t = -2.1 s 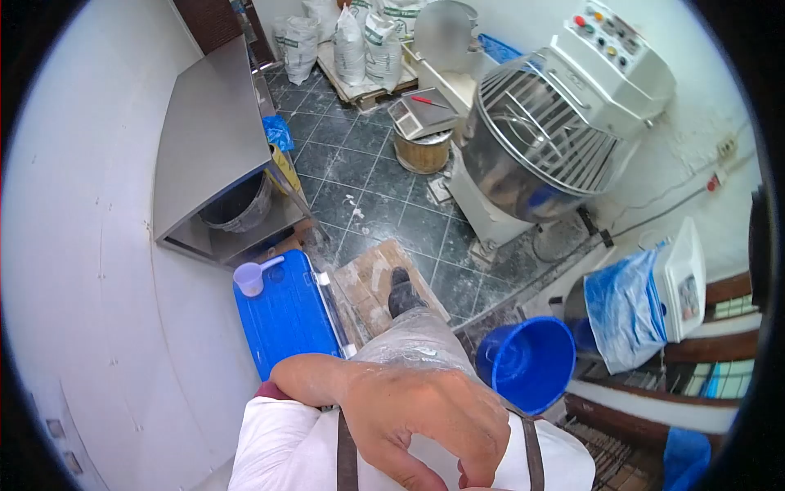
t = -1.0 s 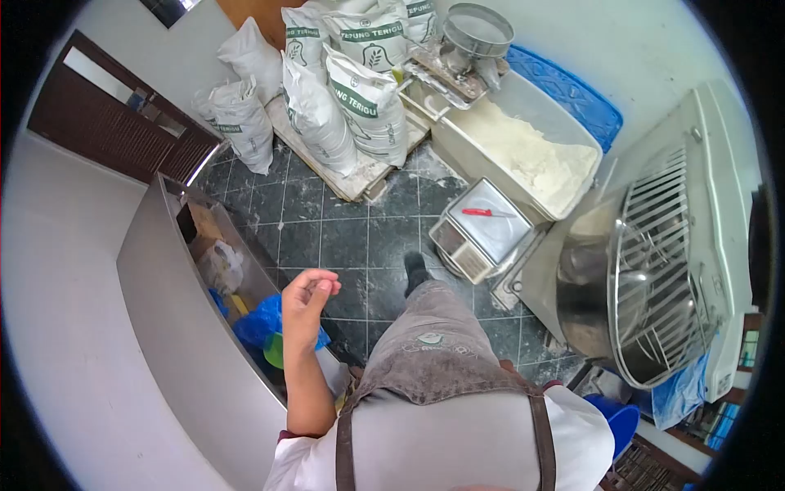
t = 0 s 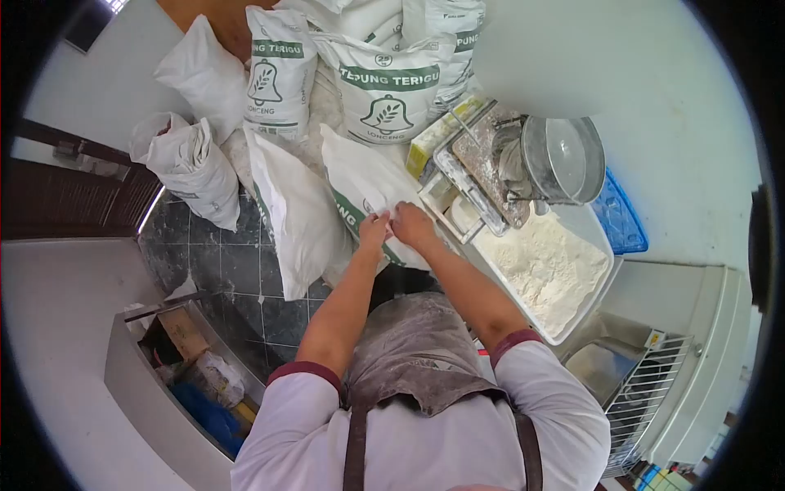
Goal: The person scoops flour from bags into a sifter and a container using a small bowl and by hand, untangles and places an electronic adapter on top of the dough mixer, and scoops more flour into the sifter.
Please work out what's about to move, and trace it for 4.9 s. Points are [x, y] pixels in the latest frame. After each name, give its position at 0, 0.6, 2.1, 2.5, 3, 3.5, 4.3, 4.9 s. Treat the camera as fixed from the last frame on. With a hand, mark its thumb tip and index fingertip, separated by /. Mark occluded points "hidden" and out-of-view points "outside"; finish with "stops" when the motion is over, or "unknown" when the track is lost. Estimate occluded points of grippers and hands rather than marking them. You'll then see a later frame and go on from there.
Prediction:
small green plastic bowl: [298, 450] [298, 450] [298, 450] [298, 450] [310, 456] [324, 461] [353, 172] [355, 209]
open white flour sack with green print: [374, 196] [389, 207] [405, 202] [405, 202] [405, 202] [405, 202] [387, 208] [389, 210]
open white flour sack with green print: [294, 211] [294, 211] [298, 192] [279, 224] stops
left hand: [385, 208]/[386, 210] [343, 249]/[339, 252] [240, 281]/[235, 282] [314, 433]/[315, 432] [311, 447]/[311, 442] [334, 462]/[333, 457] [387, 250]/[389, 271] [387, 250]/[389, 256]
right hand: [394, 217]/[402, 207] [454, 167]/[455, 164] [332, 186]/[341, 175] [326, 177]/[341, 168] [351, 334]/[350, 327] [356, 351]/[355, 345] [362, 179]/[358, 150] [365, 217]/[359, 201]

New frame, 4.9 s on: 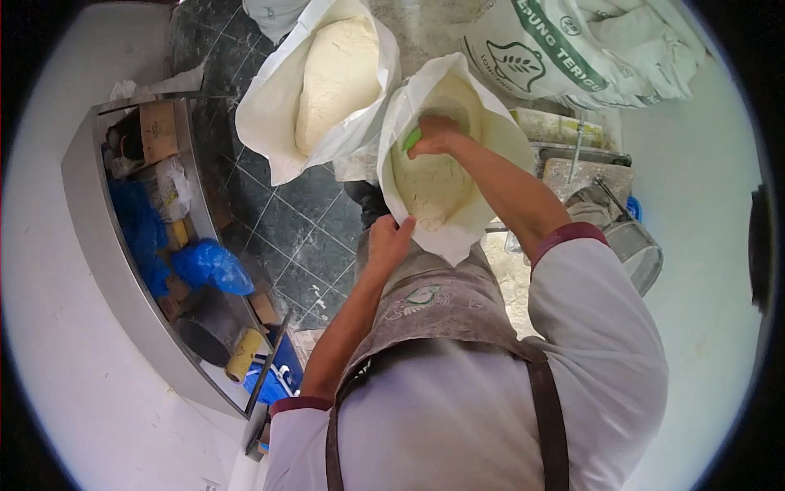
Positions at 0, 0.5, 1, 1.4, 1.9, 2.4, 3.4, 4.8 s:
small green plastic bowl: [413, 139] [428, 165] [437, 181] [445, 196] [457, 182] [459, 178] [640, 310] [480, 234]
open white flour sack with green print: [444, 166] [457, 146] [453, 160] [441, 154] [448, 154] [454, 164] [445, 164] [464, 186]
left hand: [411, 216]/[409, 220] [434, 171]/[425, 154] [510, 94]/[516, 84] [384, 189]/[372, 194] [391, 206]/[381, 209] [358, 176]/[356, 179] [517, 132]/[531, 114] [438, 202]/[447, 178]
right hand: [417, 153]/[423, 128] [421, 176]/[425, 159] [423, 163]/[431, 153] [432, 154]/[443, 152] [466, 135]/[471, 145] [504, 145]/[495, 144] [667, 316]/[659, 316] [519, 212]/[525, 205]

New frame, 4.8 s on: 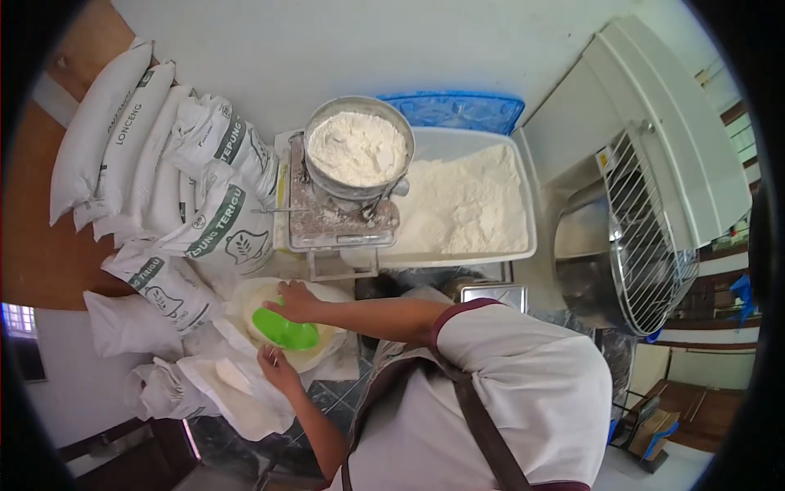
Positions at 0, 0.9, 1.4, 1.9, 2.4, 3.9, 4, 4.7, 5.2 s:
small green plastic bowl: [285, 328] [280, 289] [296, 318] [267, 355] [304, 335] [255, 265] [272, 227] [354, 96] [334, 110]
left hand: [275, 350]/[262, 343] [283, 356]/[269, 369] [296, 364]/[303, 368] [295, 366]/[303, 368] [288, 364]/[297, 364] [263, 343]/[267, 348] [281, 343]/[285, 347] [390, 406]/[392, 400] [413, 400]/[410, 394]
right hand: [267, 303]/[279, 286] [331, 243]/[321, 237] [286, 307]/[275, 293] [276, 351]/[254, 343] [315, 341]/[316, 330] [233, 225]/[251, 236] [251, 180]/[270, 196] [340, 83]/[355, 73] [324, 94]/[333, 75]

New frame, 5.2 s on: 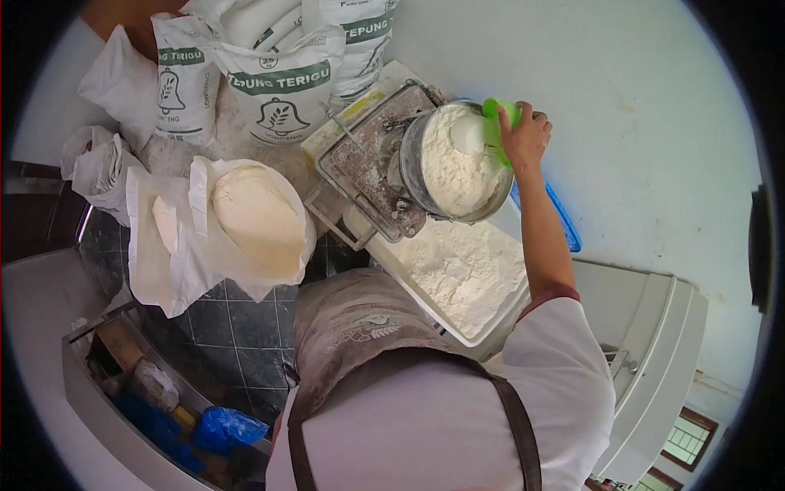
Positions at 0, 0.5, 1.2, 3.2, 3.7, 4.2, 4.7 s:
small green plastic bowl: [495, 130] [497, 137] [268, 209] hidden hidden [321, 199] [321, 199]
black power adapter with cord: hidden hidden hidden [436, 48] [491, 53] [541, 52] [607, 70]
left hand: [304, 391]/[304, 381] [318, 395]/[317, 384] [253, 352]/[249, 342] [423, 36]/[421, 36] [483, 51]/[485, 59] [504, 61]/[502, 63] [568, 72]/[565, 78]
right hand: [501, 107]/[523, 103] [494, 120]/[513, 109] [293, 169]/[299, 149] [521, 30]/[538, 22] [496, 50]/[495, 59] [546, 61]/[551, 56] [616, 86]/[621, 81]

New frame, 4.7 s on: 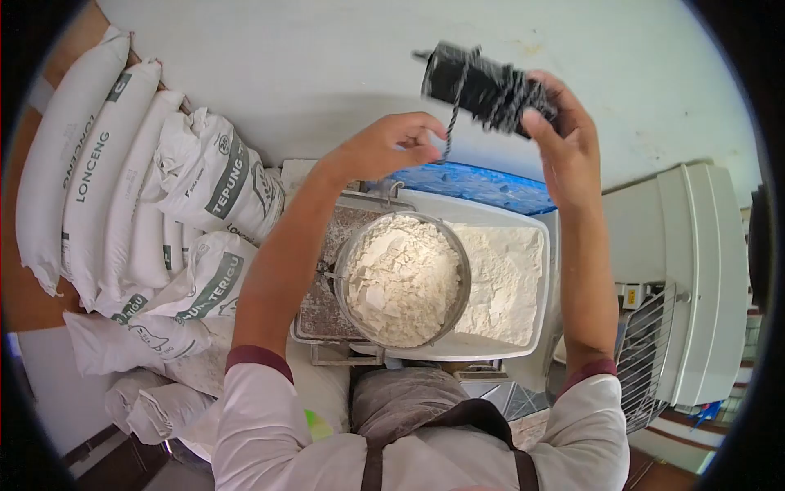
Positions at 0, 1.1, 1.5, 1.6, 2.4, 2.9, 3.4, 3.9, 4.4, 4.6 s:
black power adapter with cord: [485, 90] [691, 332] [679, 357] [665, 375] [671, 400] [650, 425] [645, 440] [673, 427] [687, 406] [702, 382]
left hand: [431, 131]/[434, 138] [651, 285]/[647, 278] [694, 316]/[687, 313] [684, 310]/[677, 310] [675, 399]/[672, 385] [648, 419]/[642, 414] [656, 429]/[656, 421] [655, 449]/[665, 429] [689, 400]/[686, 394] [706, 370]/[702, 366]
right hand: [517, 115]/[519, 83] [694, 348]/[701, 324] [678, 364]/[689, 352] [672, 391]/[682, 373] [664, 416]/[671, 408] [642, 433]/[656, 438] [638, 441]/[651, 443] [661, 444]/[665, 437] [681, 420]/[681, 419] [698, 398]/[697, 391]

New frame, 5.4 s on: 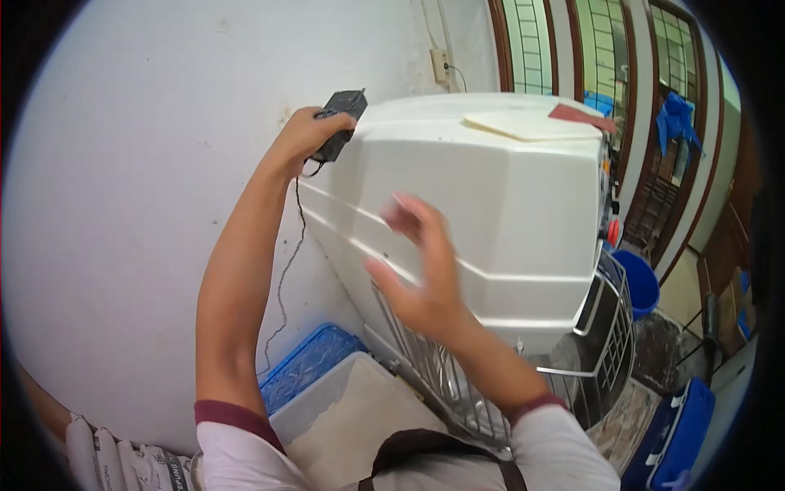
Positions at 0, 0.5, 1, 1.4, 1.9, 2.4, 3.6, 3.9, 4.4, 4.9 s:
black power adapter with cord: [337, 124] [387, 100] [390, 104] [395, 102] hidden hidden hidden hidden hidden [543, 90]
left hand: [353, 118]/[344, 127] [402, 100]/[386, 99] [404, 91]/[393, 98] [381, 103]/[372, 98] unknown
right hand: [371, 257]/[402, 197] [517, 380]/[531, 351] [495, 383]/[499, 368] [487, 390]/[492, 375] unknown

